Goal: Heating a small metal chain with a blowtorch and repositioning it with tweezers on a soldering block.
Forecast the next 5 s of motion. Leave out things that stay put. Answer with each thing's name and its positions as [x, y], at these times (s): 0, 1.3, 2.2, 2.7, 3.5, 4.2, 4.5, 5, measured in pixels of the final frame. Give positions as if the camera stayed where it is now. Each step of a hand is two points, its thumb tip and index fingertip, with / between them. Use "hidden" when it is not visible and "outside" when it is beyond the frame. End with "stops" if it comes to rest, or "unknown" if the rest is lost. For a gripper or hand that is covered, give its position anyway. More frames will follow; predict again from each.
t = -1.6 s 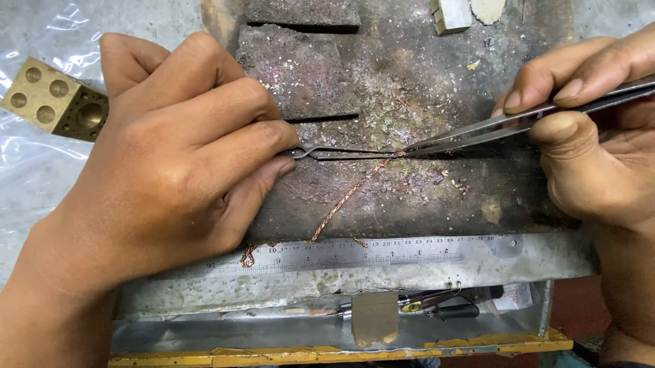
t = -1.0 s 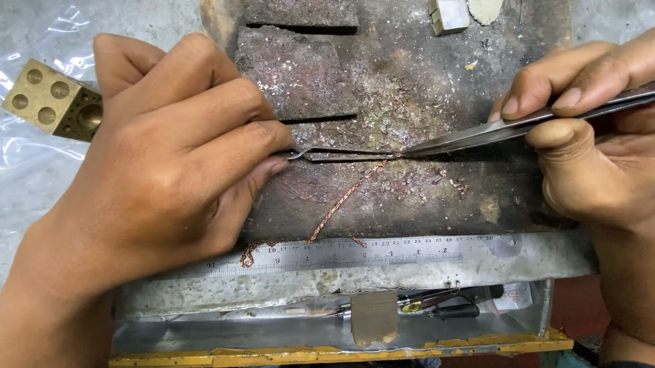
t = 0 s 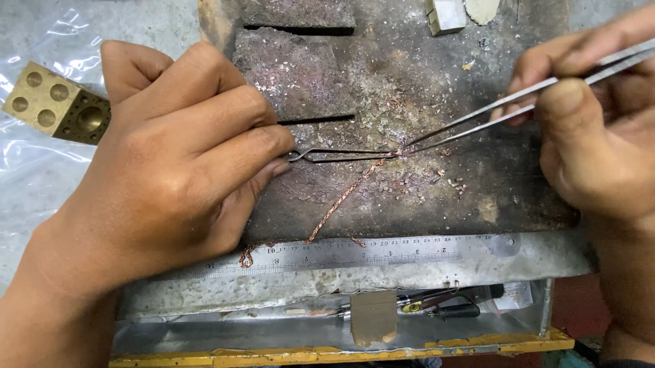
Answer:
long steel tweezers: [532, 99] [532, 105] [528, 109] [531, 92] [535, 141] [527, 174] [527, 172] [532, 125]
left hand: [282, 136]/[275, 145] [286, 148]/[277, 146] [283, 147]/[274, 145] [283, 146]/[272, 148] [284, 145]/[277, 148] [287, 148]/[278, 149] stops
right hand: [554, 89]/[574, 63] [520, 105]/[564, 78] [536, 104]/[578, 78] [521, 90]/[558, 62] [533, 138]/[550, 133] [499, 180]/[553, 182] [503, 182]/[558, 178] [541, 127]/[580, 105]

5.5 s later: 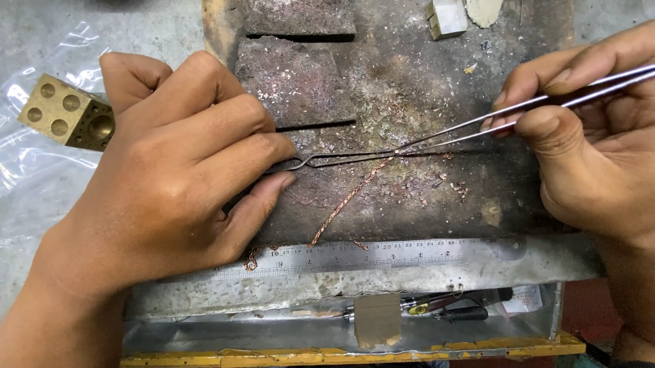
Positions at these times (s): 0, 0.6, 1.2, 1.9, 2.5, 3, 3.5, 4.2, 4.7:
long steel tweezers: [532, 110] [532, 109] [530, 113] [529, 114] [526, 114] [623, 81] [640, 100] outside outside
black cross-lock tweezers: [303, 163] [306, 159] [297, 153] [304, 152] [308, 156] [317, 280] stops
red lighter: [605, 98] [605, 98] [605, 98] [605, 98] [605, 98] [605, 98] [605, 98] [587, 61] [503, 174]
left hand: [291, 161]/[275, 155] [292, 160]/[277, 153] [283, 158]/[275, 153] [291, 157]/[283, 152] [295, 161]/[280, 148] [22, 71]/[45, 73] [34, 123]/[38, 124] unknown
right hand: [527, 110]/[574, 82] [527, 109]/[574, 80] [548, 108]/[576, 81] [547, 110]/[574, 82] [532, 103]/[574, 84] outside unknown

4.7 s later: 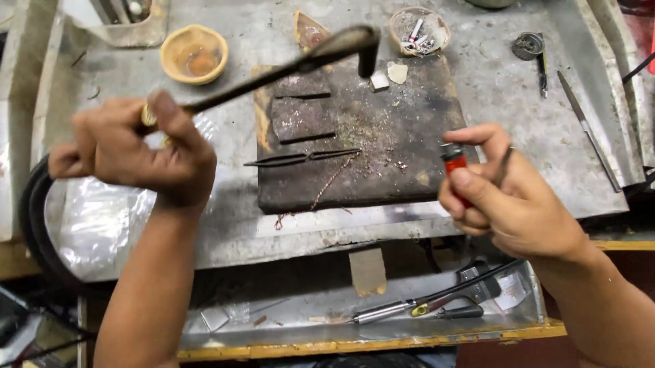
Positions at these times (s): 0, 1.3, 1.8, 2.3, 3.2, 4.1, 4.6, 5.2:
long steel tweezers: [501, 172] [435, 64] [431, 72] [424, 82] [420, 85] [419, 88] [415, 88] [411, 89]
brass blowtorch: [241, 90] [285, 125] [287, 134] [293, 144] [286, 139] [286, 139] [281, 140] [274, 142]
left hand: [148, 97]/[157, 126] [188, 116]/[188, 141] [195, 122]/[197, 146] [186, 134]/[189, 160] [185, 136]/[188, 163] [184, 135]/[188, 154] unknown
right hand: [460, 177]/[446, 145] [422, 79]/[430, 63] [424, 81]/[427, 69] [423, 85]/[428, 70] [420, 84]/[427, 74] [421, 85]/[427, 75] [419, 84]/[426, 75] [413, 86]/[416, 75]

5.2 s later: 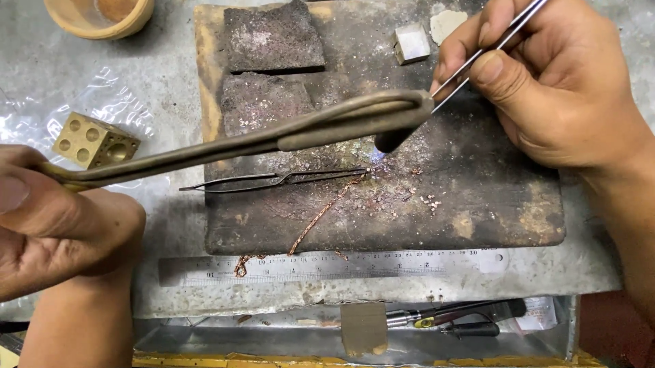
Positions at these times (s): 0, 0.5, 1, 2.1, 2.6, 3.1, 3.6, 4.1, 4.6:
long steel tweezers: [474, 70] [474, 71] [478, 72] [485, 72] [487, 75] [485, 78] [484, 77] [485, 76] [479, 73]
brass blowtorch: [235, 146] [240, 145] [245, 155] [247, 158] [238, 124] [246, 135] [247, 138] [242, 139] [232, 192]
left hand: outside/[52, 198] [3, 185]/[53, 199] [24, 181]/[76, 189] [24, 188]/[69, 184] [18, 164]/[66, 161] [25, 168]/[77, 184] [27, 171]/[79, 192] [21, 174]/[74, 180] [27, 223]/[21, 193]
right hand: [480, 65]/[488, 40] [484, 65]/[490, 42] [488, 63]/[496, 41] [495, 69]/[510, 44] [502, 66]/[520, 46] [505, 68]/[522, 47] [499, 67]/[516, 46] [495, 64]/[517, 44] [475, 79]/[500, 54]

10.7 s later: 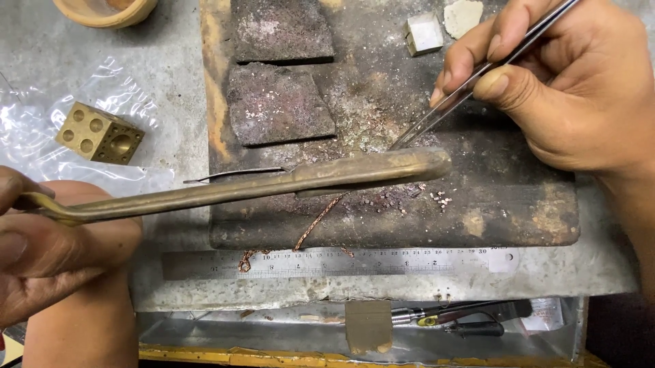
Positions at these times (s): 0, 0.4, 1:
long steel tweezers: [485, 72] [484, 69] [506, 40]
right hand: [478, 79]/[506, 50] [479, 77]/[511, 44] [513, 37]/[503, 24]

